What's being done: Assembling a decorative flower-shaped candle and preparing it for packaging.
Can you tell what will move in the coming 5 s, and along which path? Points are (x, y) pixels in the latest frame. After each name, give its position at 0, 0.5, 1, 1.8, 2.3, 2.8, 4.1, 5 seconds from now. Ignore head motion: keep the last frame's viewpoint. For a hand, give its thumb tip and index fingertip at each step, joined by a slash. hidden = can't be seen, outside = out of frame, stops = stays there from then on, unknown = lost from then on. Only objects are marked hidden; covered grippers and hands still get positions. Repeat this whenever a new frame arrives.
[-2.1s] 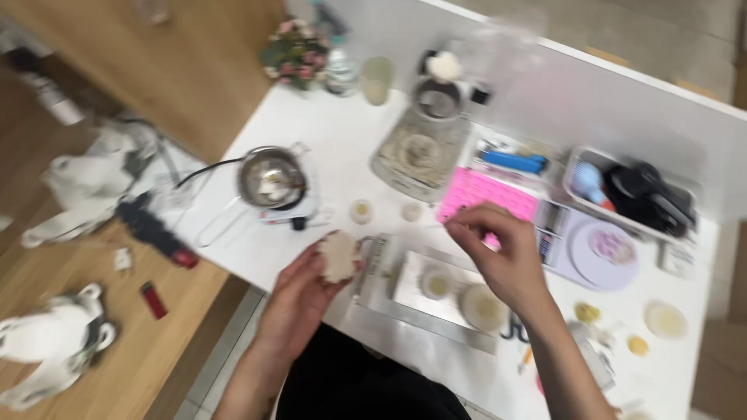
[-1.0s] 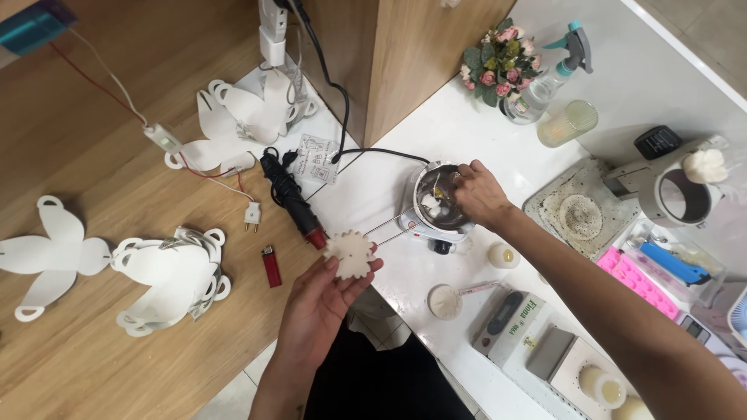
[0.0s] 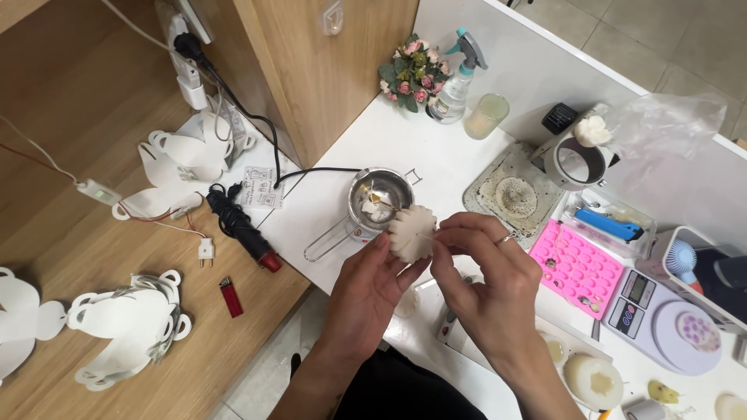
white wax flower candle: (412, 233) (426, 231) (430, 231) (439, 241) (411, 246) (383, 234) (385, 255) (414, 236)
left hand: (377, 236)/(411, 226) (399, 239)/(419, 215) (417, 252)/(398, 197) (449, 279)/(410, 201) (399, 258)/(396, 228) (380, 249)/(368, 221) (372, 255)/(380, 246) (388, 227)/(401, 225)
right hand: (438, 246)/(441, 238) (447, 244)/(451, 232) (448, 257)/(452, 233) (464, 253)/(437, 244) (427, 254)/(445, 230) (404, 260)/(409, 243) (472, 260)/(466, 251) (499, 266)/(503, 264)

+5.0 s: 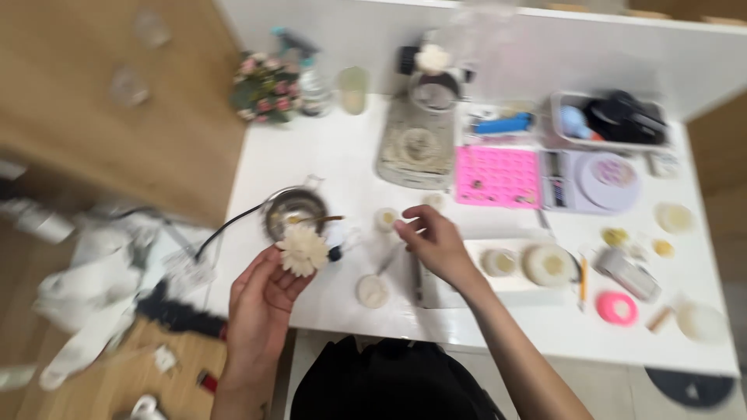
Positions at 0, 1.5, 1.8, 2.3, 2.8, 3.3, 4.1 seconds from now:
white wax flower candle: (302, 250) (273, 207) (278, 202) (278, 197) (278, 191) (261, 197) (252, 217)
long gold spoon: (316, 219) (309, 198) (311, 201) (305, 198) (304, 191) (350, 169) hidden
left hand: (271, 257)/(284, 247) (264, 219)/(264, 218) (273, 216)/(271, 215) (274, 210)/(273, 211) (271, 204)/(273, 205) (249, 211)/(252, 209) (221, 216)/(242, 216)
right hand: (398, 226)/(405, 220) (358, 188)/(366, 209) (355, 192)/(365, 213) (343, 192)/(357, 211) (340, 185)/(356, 205) (386, 168)/(387, 185) (237, 213)/(219, 202)

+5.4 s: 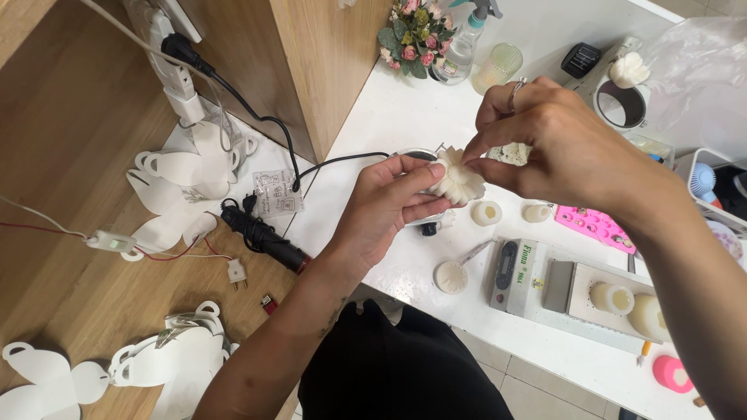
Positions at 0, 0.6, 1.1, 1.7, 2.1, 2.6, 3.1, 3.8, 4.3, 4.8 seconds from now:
white wax flower candle: (458, 176) (456, 173) (459, 171) (493, 187) (657, 272) outside outside outside outside outside
left hand: (436, 169)/(438, 172) (436, 167)/(437, 170) (434, 168)/(436, 168) (467, 182)/(465, 177) (643, 257)/(637, 251) outside outside outside (582, 235)/(578, 214) (394, 177)/(397, 171)
right hand: (483, 169)/(465, 155) (481, 169)/(467, 154) (497, 145)/(482, 132) (548, 201)/(537, 186) (699, 295)/(669, 270) outside outside outside outside outside

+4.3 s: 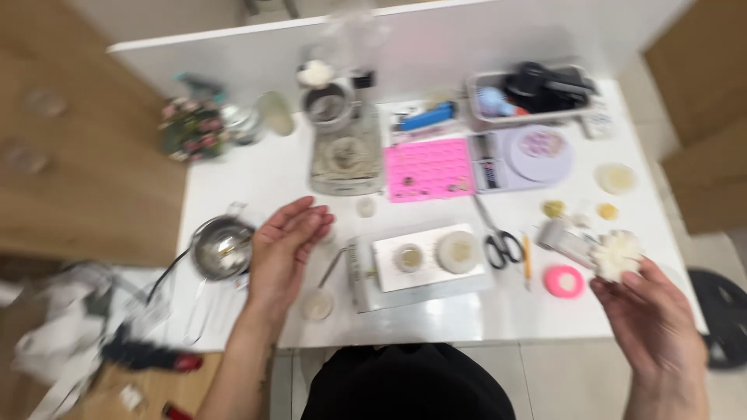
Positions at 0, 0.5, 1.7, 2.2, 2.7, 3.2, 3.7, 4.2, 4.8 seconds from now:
white wax flower candle: (615, 255) (541, 216) (663, 285) (621, 311) (634, 312) stops
round pink silicone mold: (564, 281) (564, 281) (564, 281) (564, 281) (580, 276) (571, 242) (356, 247) (353, 244) (343, 233)
left hand: (311, 219)/(312, 201) (202, 242)/(203, 236) (328, 217)/(333, 207) (280, 223)/(270, 230) (329, 222)/(322, 209) (346, 236)/(341, 222) (332, 235)/(347, 223) (315, 232)/(330, 212) (321, 208)/(338, 214)
right hand: (633, 279)/(628, 259) (555, 235)/(551, 215) (677, 301)/(685, 289) (634, 320)/(639, 314) (551, 292)/(599, 262) (543, 259)/(606, 217) (381, 242)/(382, 200) (378, 215)/(363, 212) (363, 244)/(361, 225)

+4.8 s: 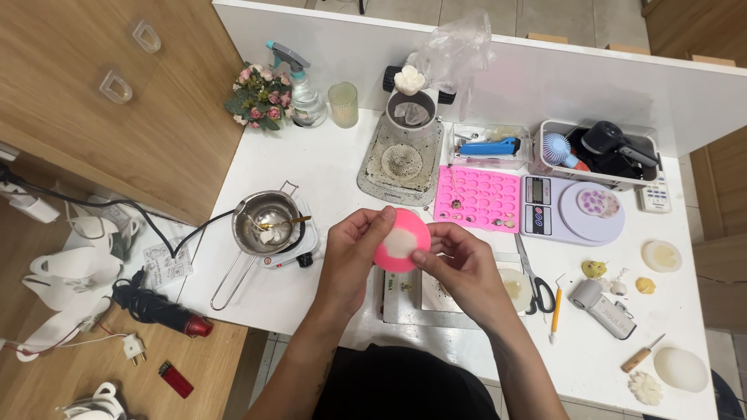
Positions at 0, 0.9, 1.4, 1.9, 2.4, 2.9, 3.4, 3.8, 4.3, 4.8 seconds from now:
round pink silicone mold: (400, 240) (396, 266) (307, 286) (337, 287) (385, 295) (429, 281) (492, 280) (501, 273) (500, 269) (499, 267)
gray handheld fan: (602, 308) (602, 308) (602, 308) (589, 300) (583, 300) (579, 303) (653, 266) (605, 270) (605, 290) (587, 315)
left hand: (386, 211)/(398, 220) (392, 254)/(392, 248) (302, 270)/(318, 266) (332, 270)/(348, 269) (382, 279)/(394, 273) (424, 268)/(436, 260) (484, 276)/(487, 264) (495, 262)/(498, 252) (486, 256)/(497, 252) (489, 255)/(498, 247)
right hand: (416, 256)/(416, 236) (438, 229)/(433, 226) (716, 276)/(704, 282) (594, 306)/(602, 297) (596, 302)/(594, 299) (577, 324)/(595, 305) (627, 286)/(657, 251) (581, 290)/(620, 252) (571, 311)/(577, 283) (560, 329)/(562, 308)

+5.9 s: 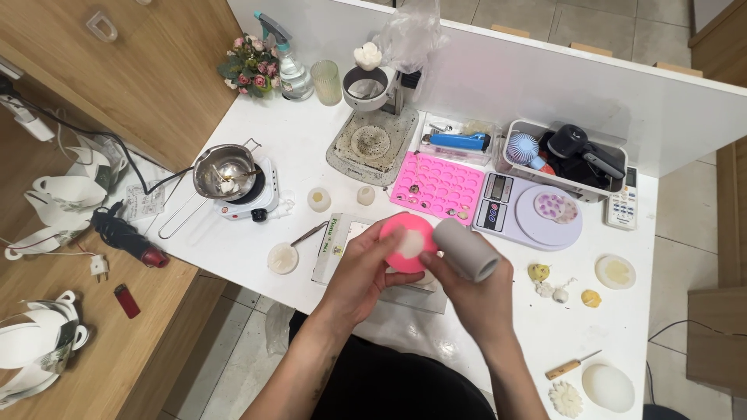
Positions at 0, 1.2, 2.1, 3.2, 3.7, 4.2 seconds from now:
round pink silicone mold: (407, 243) (402, 240) (419, 211) (424, 218) (415, 225) (418, 226)
gray handheld fan: (465, 252) (459, 279) (466, 241) (456, 251) stops
left hand: (395, 225)/(413, 220) (404, 270)/(415, 206) (427, 241)/(427, 168) (410, 229)/(422, 179) (401, 240)/(412, 183) (405, 241)/(414, 182)
right hand: (424, 255)/(440, 246) (436, 282)/(452, 262) (447, 257)/(463, 239) (433, 267)/(444, 240) (428, 273)/(436, 245) (433, 267)/(444, 247)

